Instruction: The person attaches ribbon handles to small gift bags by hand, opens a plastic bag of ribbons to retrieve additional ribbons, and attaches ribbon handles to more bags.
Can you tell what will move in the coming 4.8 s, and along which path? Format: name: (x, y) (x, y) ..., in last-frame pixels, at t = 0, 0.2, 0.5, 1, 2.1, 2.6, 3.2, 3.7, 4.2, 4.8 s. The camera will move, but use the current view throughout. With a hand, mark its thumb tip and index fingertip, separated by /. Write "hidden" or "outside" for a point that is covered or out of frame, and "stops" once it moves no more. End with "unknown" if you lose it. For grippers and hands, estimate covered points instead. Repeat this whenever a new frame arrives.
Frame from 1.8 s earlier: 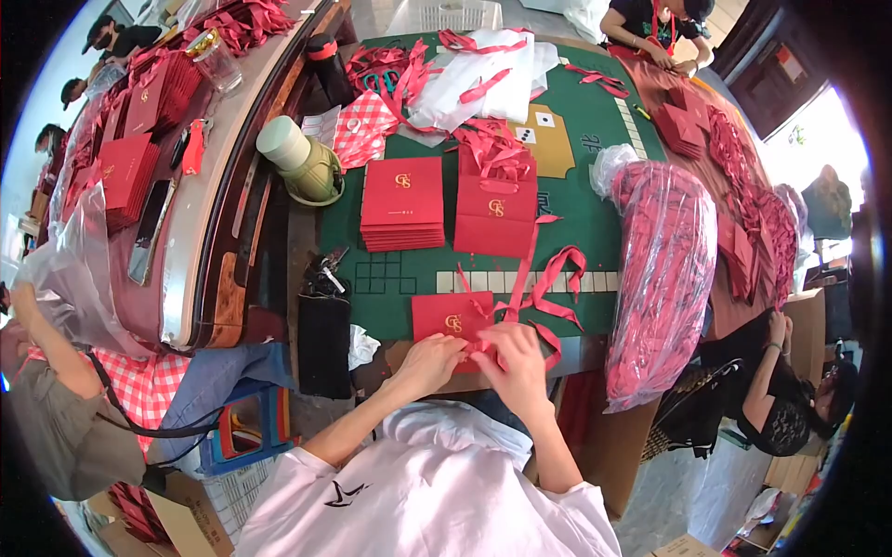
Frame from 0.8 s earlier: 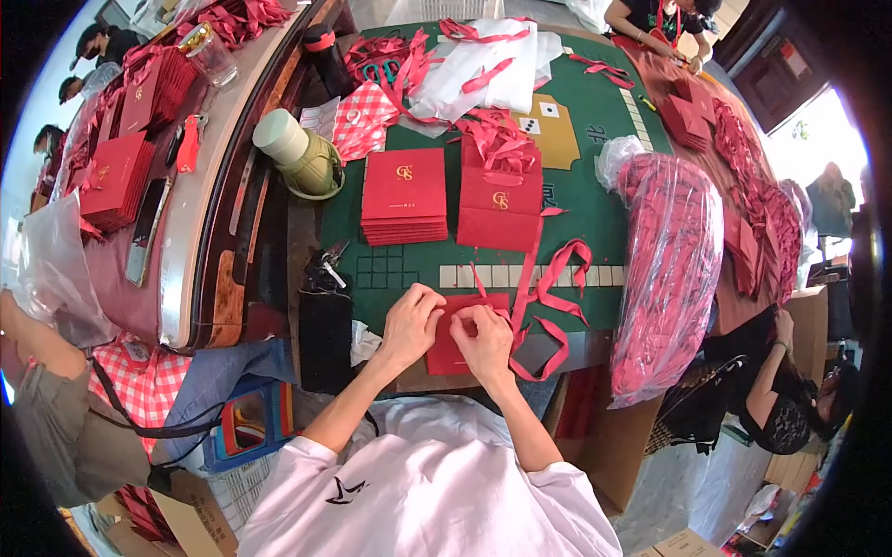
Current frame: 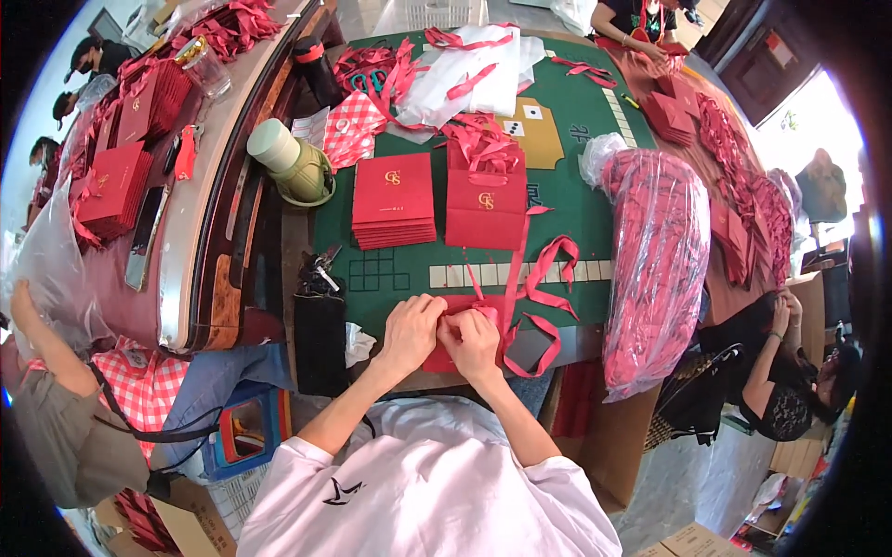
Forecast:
red gift bag with gold logo: (457, 336) (460, 340) (465, 345) (465, 346) (469, 362) (469, 366) (469, 367) (478, 345) (468, 356) (437, 341)
red ribbon: (484, 308) (484, 309) (482, 309) (466, 333) (475, 364) (474, 368) (473, 369) (497, 298) (499, 286) (454, 286)
left hand: (436, 316)/(440, 309) (436, 314)/(438, 309) (439, 317)/(442, 311) (450, 325)/(445, 315) (453, 337)/(453, 333) (459, 323)/(451, 314) (471, 311)/(466, 307) (467, 355)/(465, 312) (449, 365)/(445, 328) (450, 369)/(455, 339)
right hand: (445, 322)/(452, 323) (445, 324)/(453, 325) (448, 328)/(455, 327) (475, 318)/(473, 310) (474, 295)/(476, 296) (467, 308)/(474, 299) (479, 305)/(480, 301) (506, 276)/(503, 279) (518, 261)/(521, 252) (484, 329)/(492, 320)

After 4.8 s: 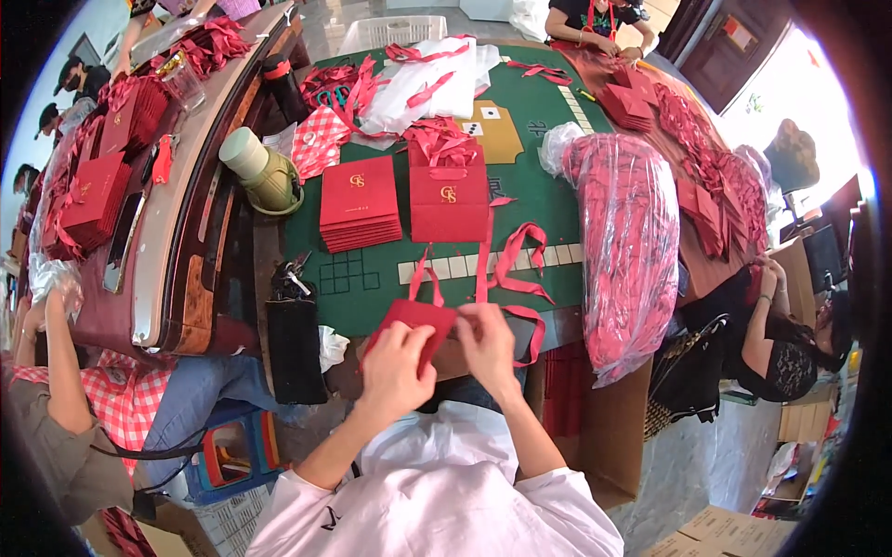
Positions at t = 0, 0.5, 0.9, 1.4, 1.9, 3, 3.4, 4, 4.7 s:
red gift bag with gold logo: (413, 334) (435, 354) (437, 362) (440, 360) (443, 359) (441, 357) (437, 362) (438, 359) (425, 348)
red ribbon: (424, 272) (434, 278) (431, 286) (426, 290) (426, 290) (426, 290) (429, 296) (418, 301) (409, 285)
red ribbon: (537, 326) (536, 321) (537, 325) (531, 327) (530, 328) (527, 325) (520, 325) (473, 340) (459, 322)
left hand: (429, 364)/(431, 330) (434, 338)/(437, 309) (436, 343)/(441, 324) (435, 341)/(442, 327) (435, 343)/(445, 328) (446, 343)/(444, 328) (447, 345)/(451, 339) (451, 342)/(448, 334) (453, 322)/(449, 311)
right hand: (461, 321)/(468, 311) (502, 324)/(510, 320) (488, 330)/(492, 325) (459, 342)/(465, 343) (457, 341)/(462, 343) (458, 338)/(459, 332) (464, 330)/(467, 329) (468, 292)/(467, 293) (479, 341)/(481, 346)

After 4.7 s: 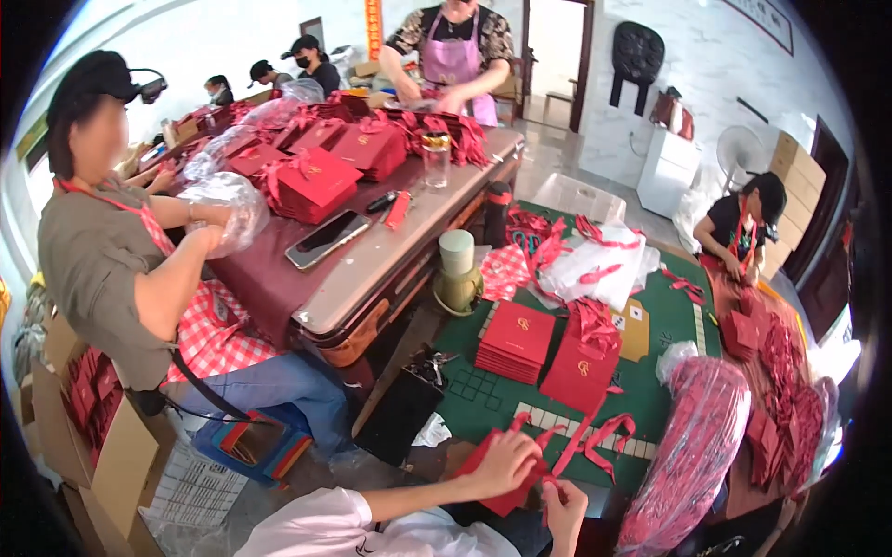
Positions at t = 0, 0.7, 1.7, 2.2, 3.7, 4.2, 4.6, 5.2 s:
red gift bag with gold logo: (502, 473) (501, 471) (497, 478) (493, 483) (503, 492) (499, 495) stops
red ribbon: (520, 422) (526, 429) (528, 433) (527, 437) (529, 448) (525, 447) (522, 449) (534, 451)
red ribbon: (541, 466) (530, 513) (552, 479) (551, 481) (536, 499) (530, 487) (520, 497) (520, 494)
left hand: (534, 466)/(536, 456) (508, 523)/(517, 516) (499, 454)/(510, 440) (501, 462)/(505, 455) (502, 478)/(505, 475) (499, 469)/(500, 463) (512, 470)/(515, 459) (521, 457)/(520, 457)
right hand: (545, 488)/(543, 493) (552, 478)/(551, 482) (512, 477)/(517, 476) (509, 472)/(515, 473) (514, 471)/(511, 469) (542, 444)/(539, 448) (531, 464)/(542, 466) (532, 460)/(532, 458)

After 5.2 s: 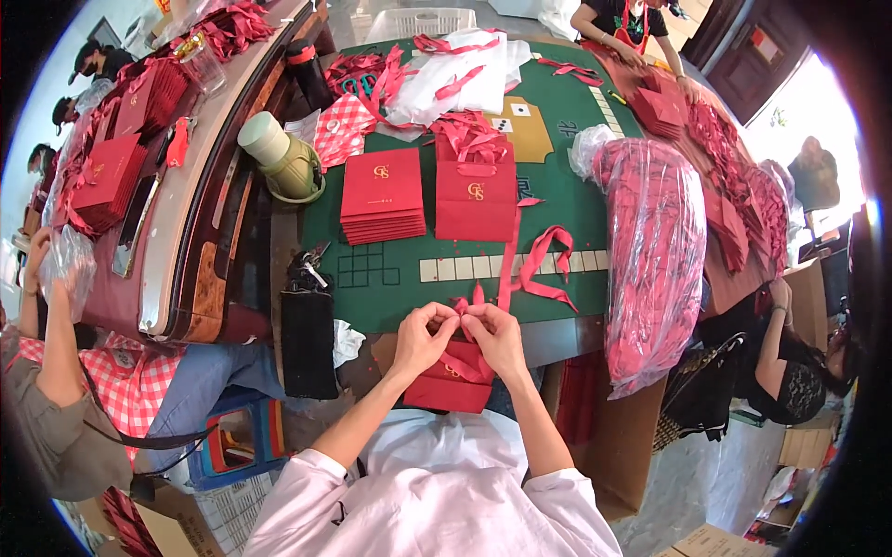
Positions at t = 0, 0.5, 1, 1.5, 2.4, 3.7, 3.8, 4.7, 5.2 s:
red gift bag with gold logo: (450, 376) (450, 375) (453, 357) (463, 371) (489, 202) (479, 216) stops
red gift bag with gold logo: (382, 182) (382, 182) (382, 182) (382, 182) (382, 182) (430, 344) (429, 346) (437, 354) (438, 355)
red ribbon: (461, 306) (463, 307) (466, 303) (481, 295) (479, 151) stops
red ribbon: (472, 362) (475, 362) (480, 336) (498, 303) (495, 156) (494, 164) stops
red ribbon: (509, 260) (509, 260) (509, 260) (509, 260) (509, 260) (510, 318) (509, 320) (507, 300) (516, 307)
left hand: (453, 318)/(453, 317) (459, 321)/(454, 318) (444, 327)/(436, 303) (445, 379)/(439, 332) (466, 200)/(446, 168) (439, 364)/(444, 333) (437, 352)/(437, 320) (444, 335)/(449, 317) (438, 336)/(448, 323)
right hand: (467, 316)/(466, 313) (466, 315)/(463, 312) (488, 303)/(482, 302) (498, 263)/(495, 260) (530, 313)/(524, 307) (494, 379)/(497, 376) (489, 380)/(492, 376) (461, 332)/(468, 331) (454, 337)/(461, 336)

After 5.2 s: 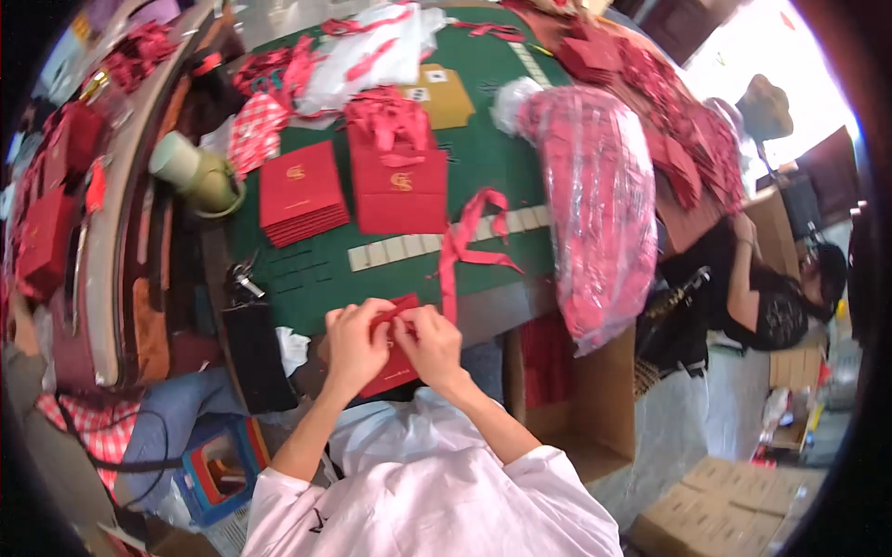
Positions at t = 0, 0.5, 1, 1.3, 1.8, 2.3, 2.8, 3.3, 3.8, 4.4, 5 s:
red gift bag with gold logo: (382, 345) (389, 357) (398, 362) (397, 361) (406, 360) (393, 358) (396, 343) (396, 340) (402, 340) (412, 338) (407, 353)
red ribbon: (449, 283) (451, 286) (451, 274) (450, 275) (450, 273) (433, 287) (428, 290) (418, 292) (423, 297) (420, 291) (409, 299)
left hand: (381, 325)/(388, 309) (389, 327)/(386, 313) (392, 341)/(390, 334) (400, 348)/(402, 347) (416, 355)/(418, 349) (406, 339)/(401, 329) (398, 307)/(390, 296) (369, 329)/(359, 305) (371, 327)/(367, 316) (373, 325)/(374, 319) (392, 334)/(385, 324)
right hand: (398, 323)/(405, 320) (402, 329)/(402, 320) (406, 322)/(409, 320) (408, 333)/(401, 329) (413, 311)/(412, 315) (446, 272)/(451, 269) (465, 276)/(473, 277) (399, 335)/(401, 324) (389, 327)/(393, 322) (391, 330)/(399, 326) (404, 323)/(405, 312)

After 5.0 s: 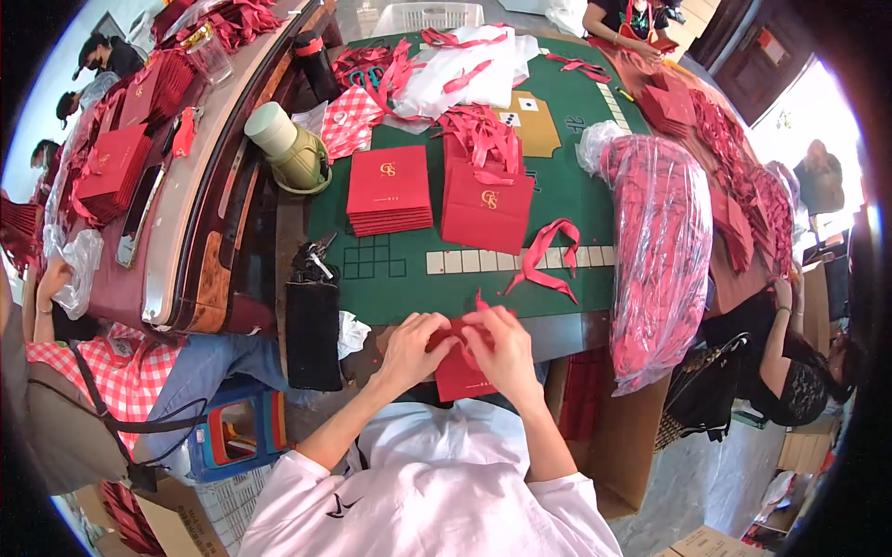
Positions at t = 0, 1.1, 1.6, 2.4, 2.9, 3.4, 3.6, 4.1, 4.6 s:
red gift bag with gold logo: (467, 359) (464, 366) (464, 366) (469, 358) (452, 370) (427, 300) (447, 314) (448, 334) (456, 348)
red ribbon: (479, 309) (474, 354) (472, 357) (490, 304) (479, 295) (444, 243) (481, 265) (476, 266) (461, 273)
left hand: (453, 340)/(449, 329) (449, 333)/(442, 324) (464, 302)/(456, 297) (456, 367)/(451, 317) (434, 377)/(433, 338) (432, 330)/(437, 296) (472, 342)/(470, 309) (469, 321)/(479, 291) (469, 324)/(471, 310)
right hand: (469, 331)/(472, 321) (485, 293)/(498, 296) (479, 298)/(482, 297) (511, 281)/(507, 286) (505, 269)/(502, 269) (524, 292)/(523, 280) (521, 293)/(522, 285) (503, 328)/(510, 323) (485, 328)/(491, 328)

